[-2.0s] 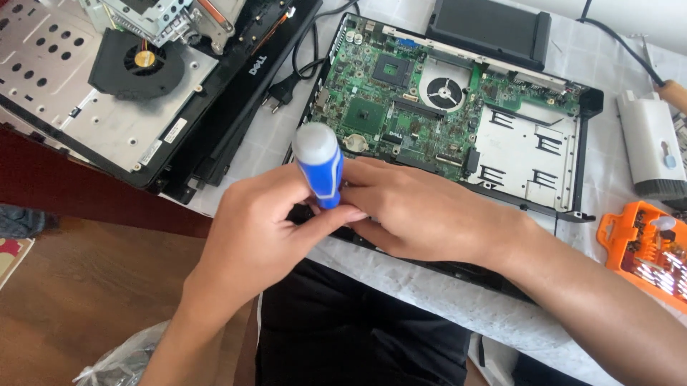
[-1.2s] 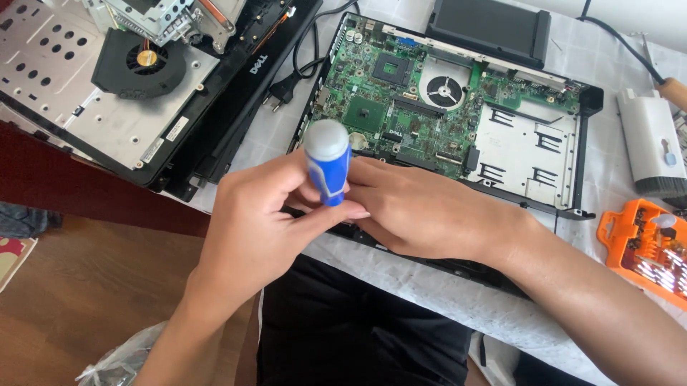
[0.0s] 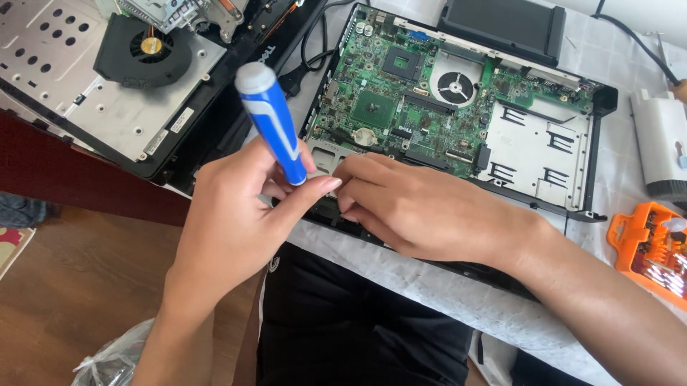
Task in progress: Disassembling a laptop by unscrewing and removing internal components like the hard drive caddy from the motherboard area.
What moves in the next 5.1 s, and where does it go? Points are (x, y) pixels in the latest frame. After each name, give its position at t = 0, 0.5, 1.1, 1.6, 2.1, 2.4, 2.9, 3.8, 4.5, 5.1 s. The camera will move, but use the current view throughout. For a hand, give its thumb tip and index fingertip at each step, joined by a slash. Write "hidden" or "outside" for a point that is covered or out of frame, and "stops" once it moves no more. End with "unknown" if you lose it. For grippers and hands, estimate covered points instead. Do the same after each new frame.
blue and grey screwdriver: (275, 129) (277, 132) (291, 135) (267, 152) (240, 73) (192, 77) (220, 113) (237, 148) (260, 132) (263, 128)
left hand: (331, 184)/(312, 170) (336, 186)/(313, 175) (310, 147)/(315, 142) (290, 137)/(293, 141) (286, 127)/(286, 134) (258, 131)/(264, 139) (270, 151)/(278, 160) (284, 193)/(298, 147) (298, 174)/(264, 135) (284, 195)/(288, 164)
right hand: (353, 216)/(348, 212) (424, 202)/(421, 202) outside outside (488, 278)/(482, 250) (342, 236)/(327, 207) (324, 239)/(304, 210) (218, 178)/(218, 126) (238, 168)/(240, 113) (251, 170)/(228, 100)

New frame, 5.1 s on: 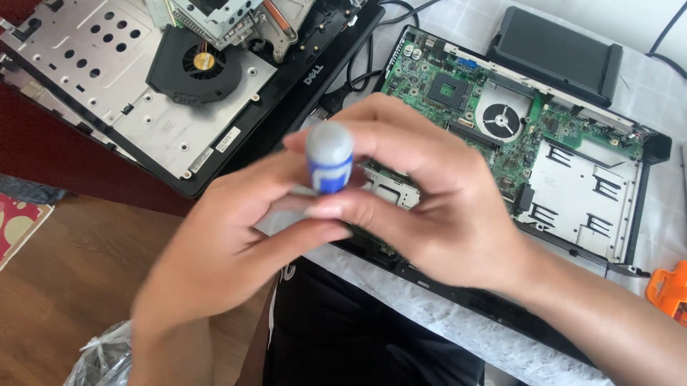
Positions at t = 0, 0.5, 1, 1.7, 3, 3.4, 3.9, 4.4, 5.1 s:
blue and grey screwdriver: (330, 166) (333, 163) (349, 154) (344, 160) (343, 160) (342, 162) (543, 154) outside (579, 182)
black laptop speakers with cable: (348, 236) (348, 236) (348, 236) (348, 236) (348, 236) (348, 236) (348, 236) (355, 239) (465, 230)
left hand: (339, 232)/(347, 202) (341, 210)/(356, 190) (346, 207)/(306, 205) (326, 210)/(313, 228) (315, 222)/(313, 220) (323, 214)/(331, 207) (286, 226)/(299, 240) (312, 214)/(303, 225) (458, 172)/(450, 165)
right hand: (316, 211)/(305, 143) (317, 212)/(310, 104) (314, 223)/(311, 121) (307, 212)/(308, 190) (315, 210)/(313, 190) (312, 213)/(320, 199) (478, 209)/(480, 179) (673, 186)/(640, 163) (517, 230)/(531, 213)

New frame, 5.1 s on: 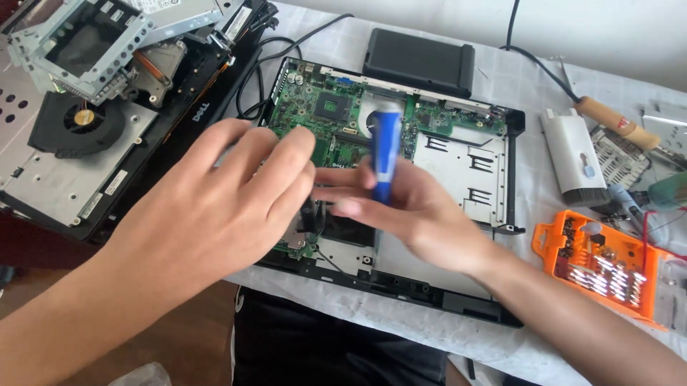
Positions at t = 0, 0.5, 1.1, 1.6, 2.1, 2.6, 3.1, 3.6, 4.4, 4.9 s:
blue and grey screwdriver: (385, 159) (362, 153) (367, 156) (368, 150) (412, 138) (619, 186) (628, 215) (499, 266) (515, 263) (533, 193)
black laptop speakers with cable: (312, 217) (305, 208) (304, 210) (308, 197) hidden hidden hidden (456, 301) (468, 289) (465, 211)
left hand: (290, 169)/(284, 165) (289, 181)/(288, 188) (286, 199)/(289, 204) (291, 194)/(292, 206) (321, 172)/(324, 167) (400, 199)/(403, 175) (324, 190)/(323, 188) (336, 284)/(352, 270) (347, 236)/(357, 236) (267, 173)/(279, 166)
right hand: (349, 207)/(359, 191) (309, 225)/(347, 193) (301, 227)/(349, 199) (303, 213)/(344, 185) (346, 183)/(391, 182) (546, 220)/(563, 228) (586, 238)/(602, 243) (467, 313)/(459, 291) (473, 308)/(482, 293) (476, 227)/(517, 233)

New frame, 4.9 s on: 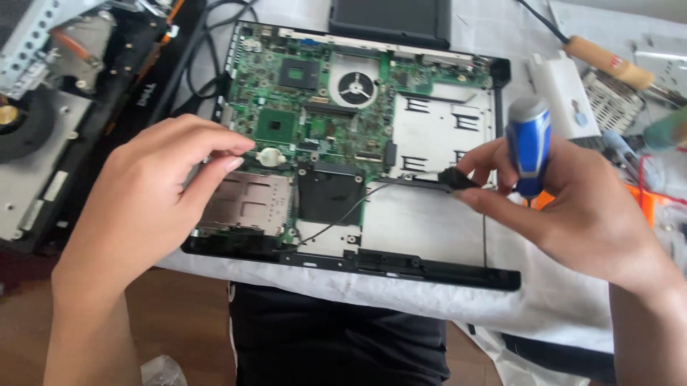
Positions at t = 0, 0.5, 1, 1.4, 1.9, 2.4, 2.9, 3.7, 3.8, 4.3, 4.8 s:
blue and grey screwdriver: (529, 153) (508, 123) (468, 153) (447, 157) (444, 158) (439, 157) (439, 156) stops
black laptop speakers with cable: (456, 179) (443, 130) (421, 144) (406, 150) (404, 152) (402, 151) (402, 152) (399, 153) stops
left hand: (232, 160)/(246, 150) (191, 160)/(229, 151) (179, 156)/(227, 147) (200, 162)/(214, 174) (197, 164)/(213, 165) (189, 168)/(216, 166) (202, 174)/(237, 155) (192, 180)/(235, 158) (192, 178)/(235, 160) (205, 176)/(231, 154) (209, 182)/(227, 154)
right hand: (469, 196)/(514, 199) (451, 144)/(494, 156) (429, 163)/(434, 135) (418, 166)/(434, 157) (417, 167)/(428, 155) (420, 167)/(420, 146) (420, 167)/(422, 143) (419, 166)/(423, 148) stops

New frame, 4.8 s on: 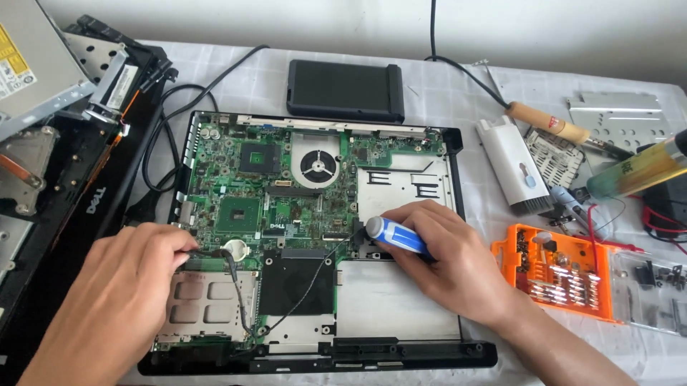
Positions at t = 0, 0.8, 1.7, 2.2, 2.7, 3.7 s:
blue and grey screwdriver: (399, 237) (400, 236) (433, 199) (483, 167) (439, 156) (280, 178)
black laptop speakers with cable: (362, 233) (362, 236) (400, 234) (425, 191) (386, 184) (234, 202)
left hand: (169, 279)/(188, 247) (168, 253)/(173, 233) (270, 183)/(264, 167) (277, 161)/(276, 150) (328, 237)/(311, 172) (215, 220)/(241, 177)
right hand: (383, 247)/(387, 230) (386, 247)/(391, 232) (420, 213)/(370, 219) (462, 200)/(453, 187) (384, 195)/(421, 176) (228, 247)/(221, 152)

